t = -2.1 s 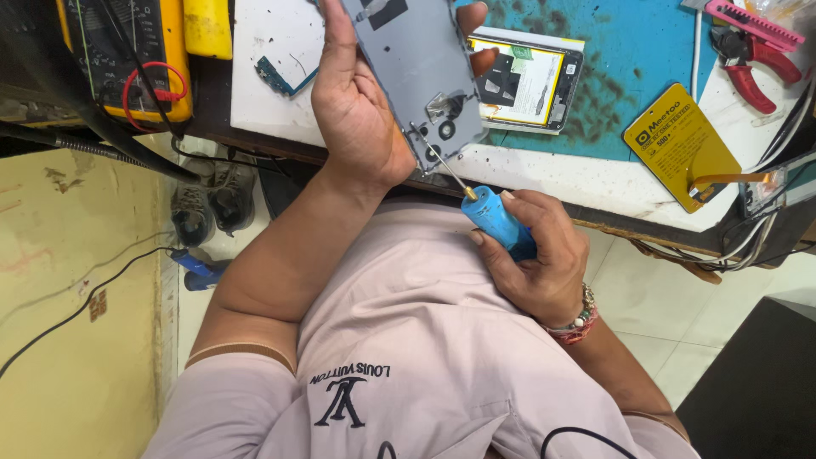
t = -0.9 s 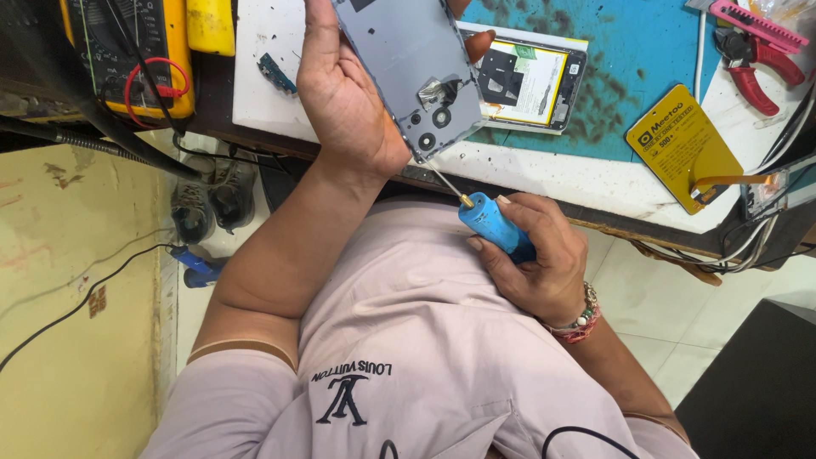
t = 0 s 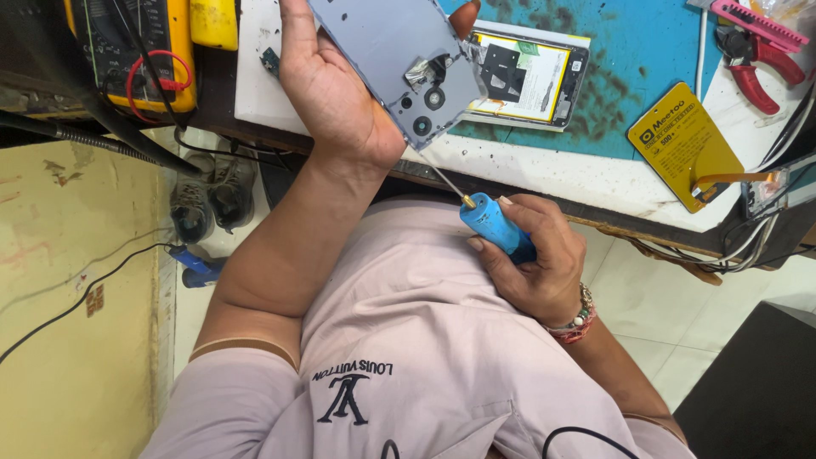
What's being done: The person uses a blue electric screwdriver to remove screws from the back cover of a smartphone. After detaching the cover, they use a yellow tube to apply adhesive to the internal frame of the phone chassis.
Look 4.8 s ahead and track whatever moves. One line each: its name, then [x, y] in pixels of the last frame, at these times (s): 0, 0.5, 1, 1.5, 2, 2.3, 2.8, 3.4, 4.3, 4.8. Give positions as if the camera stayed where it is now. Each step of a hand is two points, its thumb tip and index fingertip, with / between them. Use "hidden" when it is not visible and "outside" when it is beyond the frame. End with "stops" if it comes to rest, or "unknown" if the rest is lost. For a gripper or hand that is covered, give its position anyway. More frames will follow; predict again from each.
grey-blue phone back cover: [398, 48] [414, 63] [392, 54] [390, 55] [397, 61] [396, 64] [395, 64] [403, 66] stops
blue electric screwdriver: [495, 226] [490, 219] [492, 218] [493, 217] [521, 202] [515, 201] [512, 202] [508, 205] [504, 206] [499, 209]
left hand: outside [300, 4]/outside [275, 27]/outside [273, 23]/outside [269, 11]/outside [281, 5]/outside [276, 7]/outside [283, 5]/[404, 5] [274, 9]/[400, 1] [283, 10]/outside
right hand: [474, 239]/[505, 206] [470, 233]/[501, 197] [471, 227]/[508, 194] [470, 228]/[504, 195] [499, 210]/[539, 179] [492, 210]/[532, 179] [491, 213]/[529, 182] [487, 217]/[523, 185] [485, 219]/[517, 187] [479, 223]/[512, 191]

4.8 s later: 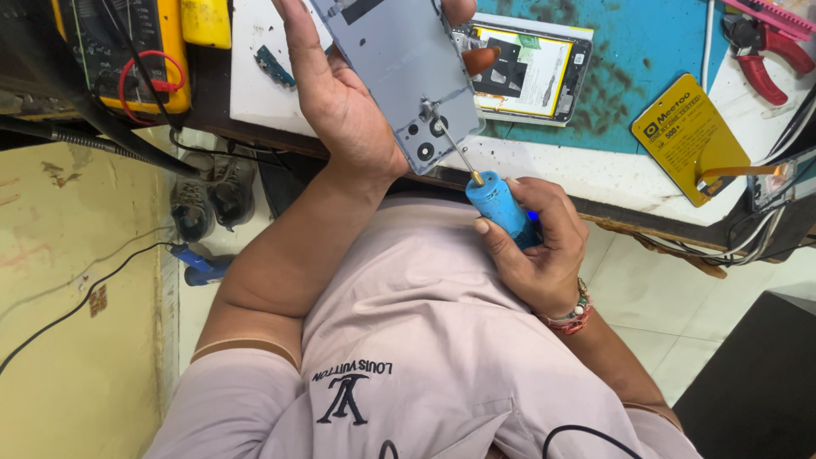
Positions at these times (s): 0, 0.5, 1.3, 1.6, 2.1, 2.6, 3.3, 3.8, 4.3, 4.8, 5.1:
grey-blue phone back cover: [400, 64] [386, 62] [386, 62] [391, 62] [390, 60] [393, 60] [386, 58] [382, 54] [389, 54] [381, 53] [363, 46]
blue electric screwdriver: [500, 208] [501, 209] [498, 210] [497, 212] [498, 211] [506, 211] [498, 210] [496, 212] [499, 212] [517, 212] [504, 218]
left hand: [276, 7]/outside [258, 15]/outside [260, 15]/outside [261, 15]/outside [266, 15]/outside [270, 17]/outside [266, 32]/[393, 5] [261, 31]/outside [267, 27]/outside [238, 11]/outside outside
right hand: [479, 222]/[513, 189] [482, 221]/[517, 188] [478, 224]/[512, 191] [478, 227]/[511, 191] [477, 228]/[510, 192] [485, 224]/[520, 190] [478, 224]/[513, 191] [476, 227]/[509, 193] [478, 224]/[512, 192] [495, 223]/[533, 192] [483, 232]/[514, 199]

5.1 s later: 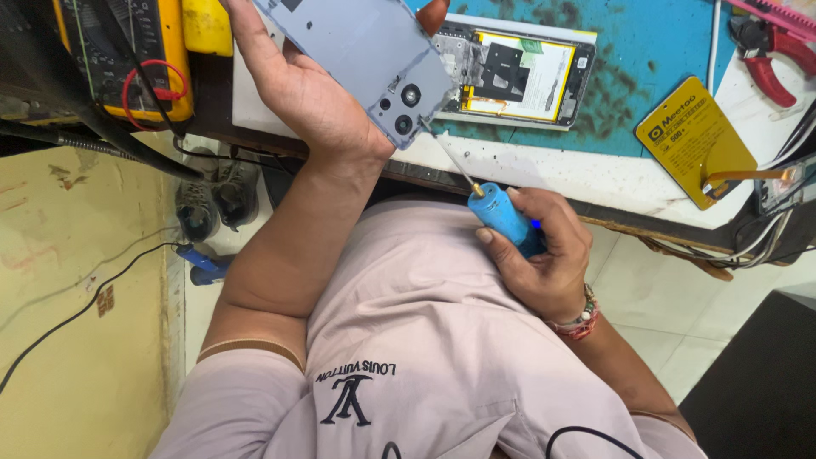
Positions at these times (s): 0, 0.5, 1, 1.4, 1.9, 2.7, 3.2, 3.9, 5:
grey-blue phone back cover: [360, 46] [353, 46] [364, 46] [427, 26] [422, 8] stops
blue electric screwdriver: [504, 218] [502, 217] [501, 219] [513, 208] [472, 181] [492, 182] [501, 185] [499, 178] [496, 174]
pink utility knife: [773, 15] [773, 15] [773, 15] [773, 15] [809, 43] [638, 92] [745, 22] [563, 124] [600, 98]
left hand: outside [230, 11]/outside [243, 7]/outside outside [505, 172]/[506, 102] [529, 180]/[525, 142] [529, 192]/[520, 157] [522, 182]/[516, 145] [516, 177]/[510, 140]
right hand: [483, 232]/[514, 198] [482, 231]/[514, 196] [480, 233]/[513, 199] [496, 223]/[529, 185] [711, 69]/[711, 50] [629, 116]/[631, 88] [723, 76]/[705, 98] [664, 96]/[643, 94] [652, 96]/[623, 97]

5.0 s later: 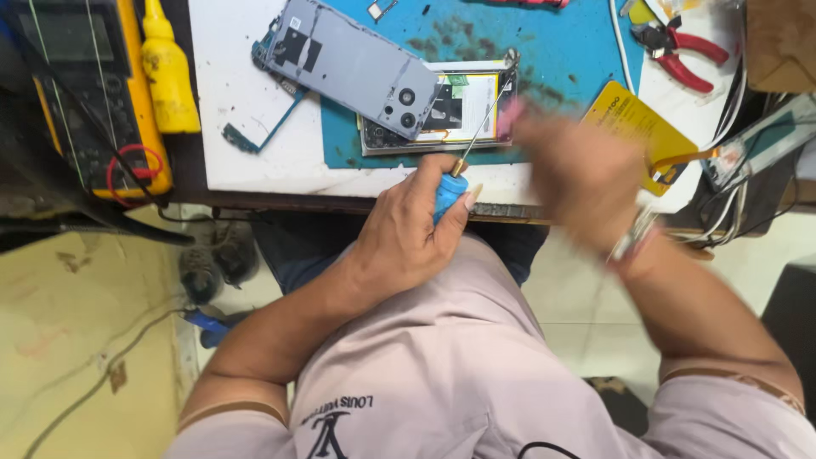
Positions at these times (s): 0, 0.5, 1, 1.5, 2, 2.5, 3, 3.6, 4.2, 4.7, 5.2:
grey-blue phone back cover: [352, 65] [352, 65] [352, 65] [352, 65] [352, 65] [352, 65] [352, 65] [352, 65] [323, 42] [335, 127] [335, 135]
blue electric screwdriver: [446, 198] [442, 199] [445, 206] [492, 230] [447, 196] [359, 204] [385, 217] [345, 87] [373, 78] [522, 184] [506, 202]
pink utility knife: [510, 117] [483, 161] [657, 27] [648, 6] stops
left hand: [464, 197]/[453, 165] [466, 199]/[454, 170] [470, 208]/[457, 178] [514, 249]/[515, 198] [475, 211]/[442, 134] [311, 160]/[348, 141] [249, 166]/[292, 163] [182, 190]/[232, 149] [255, 153]/[285, 93] [222, 119]/[354, 58] [269, 148]/[402, 118]
right hand: [568, 103]/[543, 108] [548, 139]/[530, 146] [636, 38]/[663, 27] [642, 141]/[609, 141] [731, 82]/[641, 92] outside/[670, 148] [409, 248]/[392, 202] [343, 130]/[372, 58] [351, 133]/[396, 69] [494, 201]/[498, 147] [494, 219]/[512, 171]

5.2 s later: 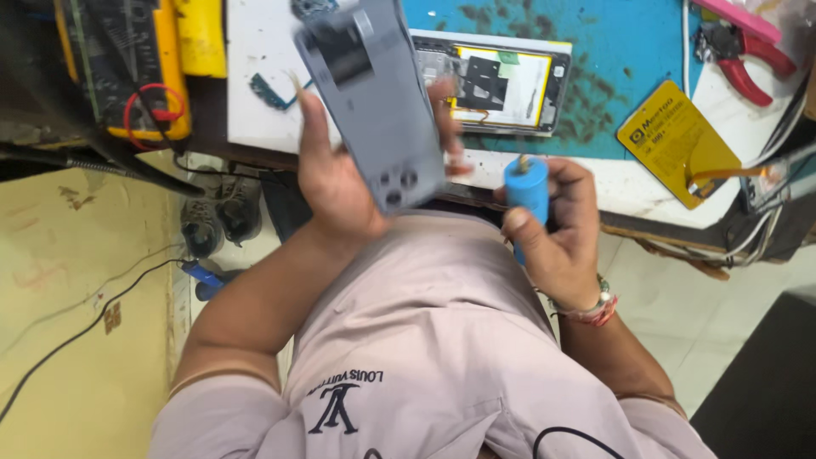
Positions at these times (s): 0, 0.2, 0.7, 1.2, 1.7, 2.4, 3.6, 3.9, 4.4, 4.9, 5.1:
grey-blue phone back cover: [371, 102] [330, 68] [328, 68] [325, 69] [324, 70] [329, 69] [321, 70] [322, 70] [309, 70] [293, 63] [288, 64]
blue electric screwdriver: [525, 199] [487, 212] [480, 213] [472, 213] [471, 216] [466, 219] [471, 211] stops
left hand: [302, 104]/[441, 97] [239, 74]/[404, 43] [253, 77]/[402, 42] [252, 80]/[401, 37] [253, 80]/[401, 37] [254, 75]/[402, 42] [253, 82]/[399, 39] [252, 82]/[400, 38] [233, 71]/[386, 28] [209, 52]/[340, 27] [202, 52]/[336, 27]
right hand: [512, 214]/[535, 169] [465, 227]/[495, 190] [458, 223]/[489, 190] [451, 228]/[482, 192] [450, 231]/[480, 192] [447, 235]/[474, 199] [449, 225]/[478, 192] [449, 226]/[477, 191] [454, 234]/[483, 193] [454, 225]/[482, 194] [451, 227]/[480, 194]

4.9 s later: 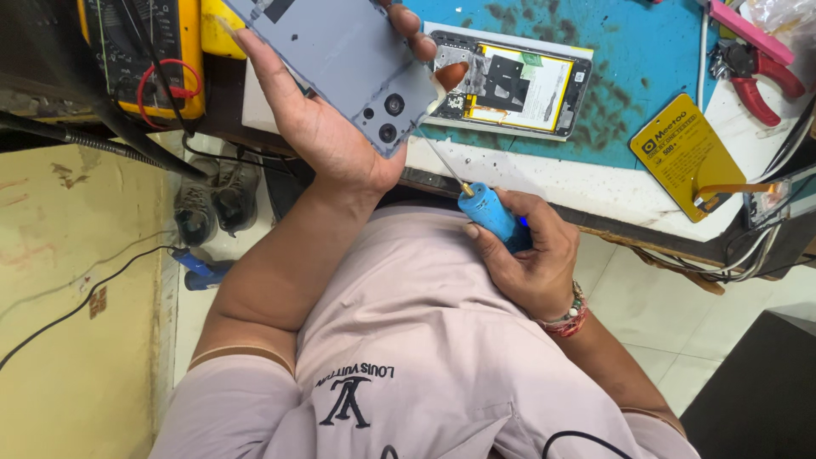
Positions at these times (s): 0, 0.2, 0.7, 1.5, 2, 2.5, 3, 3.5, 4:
left hand: [235, 31]/[376, 15] [229, 30]/[373, 14] [239, 34]/[377, 16] [238, 35]/[377, 13] [240, 36]/[380, 17] [229, 41]/[375, 17] [233, 42]/[377, 15] [227, 48]/[375, 25] [232, 41]/[380, 15]
right hand: [469, 226]/[500, 197] [466, 228]/[498, 197] [462, 231]/[492, 200] [461, 235]/[492, 201] [460, 240]/[490, 207] [464, 232]/[492, 202] [457, 239]/[487, 206] [462, 235]/[491, 203] [460, 244]/[490, 210]

